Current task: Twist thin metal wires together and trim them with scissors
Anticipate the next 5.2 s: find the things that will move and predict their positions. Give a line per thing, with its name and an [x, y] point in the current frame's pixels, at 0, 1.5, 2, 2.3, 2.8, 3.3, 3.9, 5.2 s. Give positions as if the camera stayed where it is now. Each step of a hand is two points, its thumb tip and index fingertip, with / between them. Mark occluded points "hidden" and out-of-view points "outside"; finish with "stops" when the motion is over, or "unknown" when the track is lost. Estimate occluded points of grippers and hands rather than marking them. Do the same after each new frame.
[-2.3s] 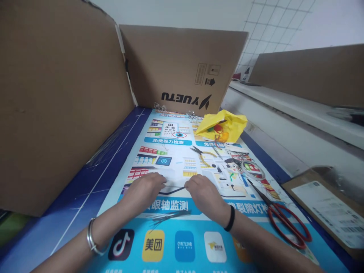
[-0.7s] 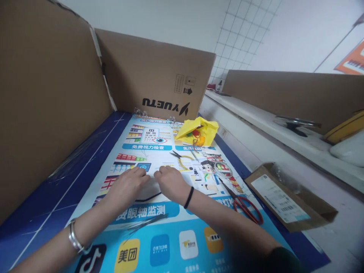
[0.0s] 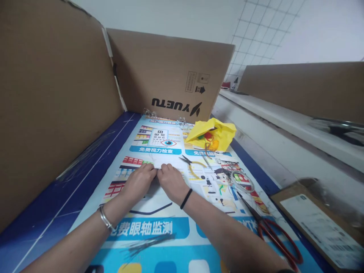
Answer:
left hand: [152, 176]/[154, 179] [153, 168]/[157, 169] [155, 169]/[158, 168] [157, 170]/[158, 170] [159, 171]/[158, 170] [159, 171]/[158, 170] [158, 172]/[157, 171] [155, 175]/[158, 172]
right hand: [160, 175]/[160, 175] [167, 167]/[162, 166] [163, 170]/[162, 167] [161, 171]/[162, 168] [161, 171]/[162, 168] [160, 171]/[162, 168] [161, 173]/[161, 169] [164, 177]/[159, 171]

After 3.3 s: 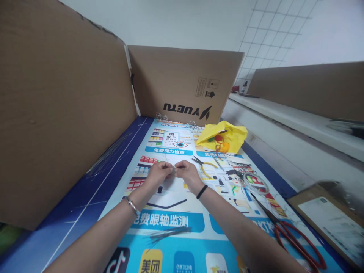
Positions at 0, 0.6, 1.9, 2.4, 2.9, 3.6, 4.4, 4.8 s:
thin metal wire: [174, 168] [173, 167] [172, 169] [169, 173] [168, 173] [166, 169] hidden hidden
thin metal wire: hidden hidden hidden hidden hidden hidden [178, 208] [182, 199]
left hand: [174, 169]/[173, 169] [174, 170]/[173, 169] [170, 173]/[173, 170] [166, 174]/[166, 175] [164, 174]/[165, 176] [166, 176]/[167, 175] [166, 198]/[165, 201] [173, 210]/[173, 212]
right hand: [175, 169]/[176, 167] [175, 172]/[176, 168] [178, 176]/[173, 170] [175, 177]/[173, 177] [172, 177]/[170, 176] [177, 231]/[179, 221] [184, 212]/[185, 214] [185, 209]/[186, 215]

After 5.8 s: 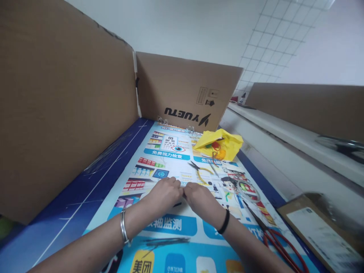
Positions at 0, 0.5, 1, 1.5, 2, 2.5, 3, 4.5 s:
thin metal wire: [183, 187] [172, 172] [172, 175] [170, 174] [171, 174] [170, 172] [156, 163] hidden
left hand: [177, 193]/[177, 197] [167, 179]/[169, 181] [164, 178]/[167, 180] [168, 175]/[169, 176] [172, 174]/[170, 173] [170, 173]/[169, 172] [151, 171]/[154, 173] [166, 174]/[167, 178]
right hand: [185, 193]/[187, 197] [179, 177]/[176, 179] [177, 178]/[174, 180] [172, 176]/[173, 177] [172, 175]/[174, 176] [172, 174]/[173, 175] [178, 210]/[179, 208] [182, 213]/[180, 218]

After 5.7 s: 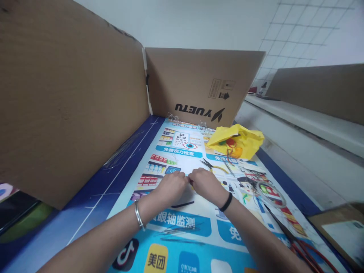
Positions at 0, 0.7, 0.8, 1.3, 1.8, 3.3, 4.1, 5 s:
thin metal wire: [187, 177] [184, 171] [184, 172] [182, 171] [182, 171] [184, 171] [183, 172] [159, 160]
left hand: [181, 183]/[183, 184] [178, 178]/[180, 180] [178, 177]/[179, 180] [177, 173]/[178, 176] [178, 172]/[182, 173] [184, 171]/[181, 173] [185, 174]/[182, 174] [154, 167]/[156, 169]
right hand: [193, 180]/[192, 185] [189, 175]/[186, 178] [189, 175]/[186, 178] [189, 175]/[184, 176] [184, 176]/[185, 174] [184, 173]/[187, 173] [184, 175]/[185, 174] [190, 230]/[187, 232]

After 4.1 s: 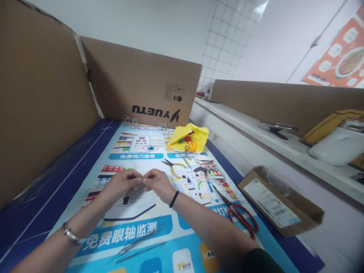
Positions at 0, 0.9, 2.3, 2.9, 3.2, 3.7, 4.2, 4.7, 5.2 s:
thin metal wire: [142, 177] [113, 170] hidden hidden hidden hidden hidden hidden hidden
thin metal wire: hidden hidden [134, 213] [144, 183] [144, 181] [145, 179] stops
left hand: [144, 179]/[142, 180] [107, 180]/[110, 182] [115, 172]/[115, 177] [137, 188]/[137, 194] [139, 188]/[141, 190] [140, 187]/[141, 190] [138, 186]/[141, 188] [137, 186]/[140, 188] [135, 185]/[140, 185]
right hand: [143, 180]/[145, 179] [150, 236]/[148, 239] [144, 213]/[137, 221] [152, 184]/[147, 189] [153, 184]/[150, 189] [153, 184]/[151, 188] [151, 182]/[149, 185] [150, 182]/[148, 183] [150, 180]/[145, 181]

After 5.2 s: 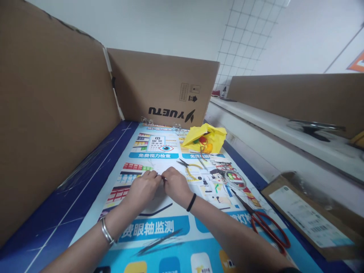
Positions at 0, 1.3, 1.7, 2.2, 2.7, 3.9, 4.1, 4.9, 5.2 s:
thin metal wire: [162, 176] [159, 174] [159, 174] [160, 174] [160, 174] [159, 174] [145, 166] [131, 167] hidden
left hand: [152, 183]/[157, 183] [160, 176]/[160, 176] [159, 175]/[159, 176] [159, 175]/[159, 176] [160, 174]/[158, 177] [157, 175]/[157, 176] [144, 168]/[145, 170] [126, 176]/[129, 176] [130, 176]/[132, 177]
right hand: [167, 180]/[162, 180] [162, 176]/[162, 175] [161, 177]/[161, 175] [161, 177]/[162, 175] [161, 177]/[162, 175] [160, 178]/[162, 176] [160, 185]/[158, 185] [168, 231]/[166, 237] [171, 230]/[168, 234]

